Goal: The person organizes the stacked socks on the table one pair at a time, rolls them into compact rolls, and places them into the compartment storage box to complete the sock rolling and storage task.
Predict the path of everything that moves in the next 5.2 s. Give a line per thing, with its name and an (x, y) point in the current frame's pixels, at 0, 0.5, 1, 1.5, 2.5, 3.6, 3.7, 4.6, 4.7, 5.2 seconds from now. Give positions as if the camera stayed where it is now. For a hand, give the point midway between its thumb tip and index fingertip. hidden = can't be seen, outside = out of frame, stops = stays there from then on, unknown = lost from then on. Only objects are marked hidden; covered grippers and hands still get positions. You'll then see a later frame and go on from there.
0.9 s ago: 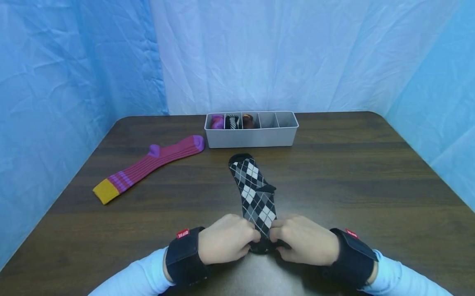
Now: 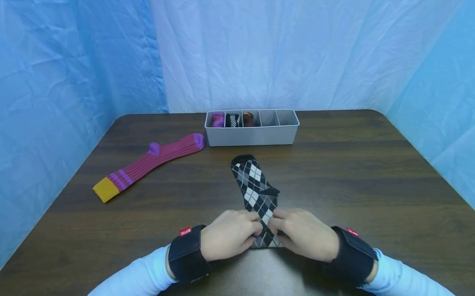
black and gray argyle socks: (259, 202) (259, 201) (260, 206) (260, 205) (260, 213) (258, 208) (258, 208) (257, 210) (257, 211) (260, 216)
right hand: (275, 235) (275, 243) (276, 240) (273, 229) (277, 245) (272, 236) (273, 237) (272, 245) stops

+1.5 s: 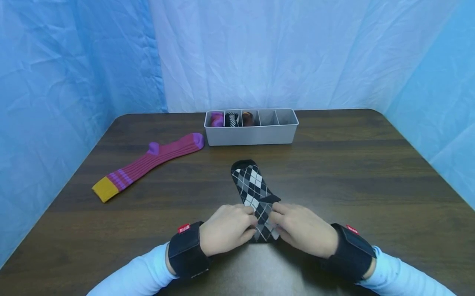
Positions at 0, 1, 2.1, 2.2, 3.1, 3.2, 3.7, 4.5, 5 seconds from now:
black and gray argyle socks: (259, 204) (258, 212) (257, 207) (257, 207) (255, 210) (255, 210) (258, 215) (262, 222) (261, 218)
left hand: (253, 231) (249, 239) (255, 241) (254, 240) (247, 237) (246, 237) (248, 239) (259, 232) (256, 242)
right hand: (272, 229) (275, 244) (271, 235) (271, 237) (270, 245) (271, 244) (271, 242) (271, 232) (271, 234)

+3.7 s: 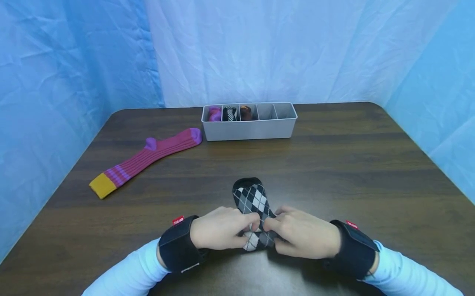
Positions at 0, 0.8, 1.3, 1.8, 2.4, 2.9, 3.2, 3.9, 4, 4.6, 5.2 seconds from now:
black and gray argyle socks: (258, 210) (261, 217) (260, 214) (262, 221) (261, 216) (260, 215) (261, 215) (258, 217) (260, 218) (259, 218) (260, 235)
left hand: (247, 234) (258, 227) (255, 237) (251, 230) (248, 226) (253, 229) (252, 229) (245, 225) (245, 226) (248, 222) (250, 231)
right hand: (271, 236) (270, 227) (271, 228) (267, 241) (260, 235) (263, 231) (263, 230) (264, 233) (264, 231) (264, 227) (267, 240)

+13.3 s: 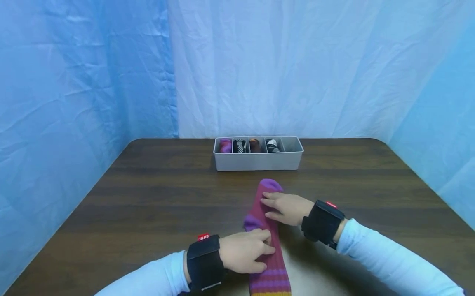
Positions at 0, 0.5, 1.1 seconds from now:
left hand: (267, 259) (274, 243) (272, 237)
right hand: (261, 207) (259, 186) (257, 183)

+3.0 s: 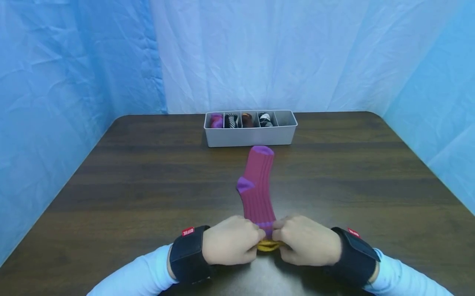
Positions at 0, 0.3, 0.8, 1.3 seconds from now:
left hand: (251, 246) (252, 240) (250, 231) (254, 234)
right hand: (278, 247) (272, 247) (270, 237) (272, 237)

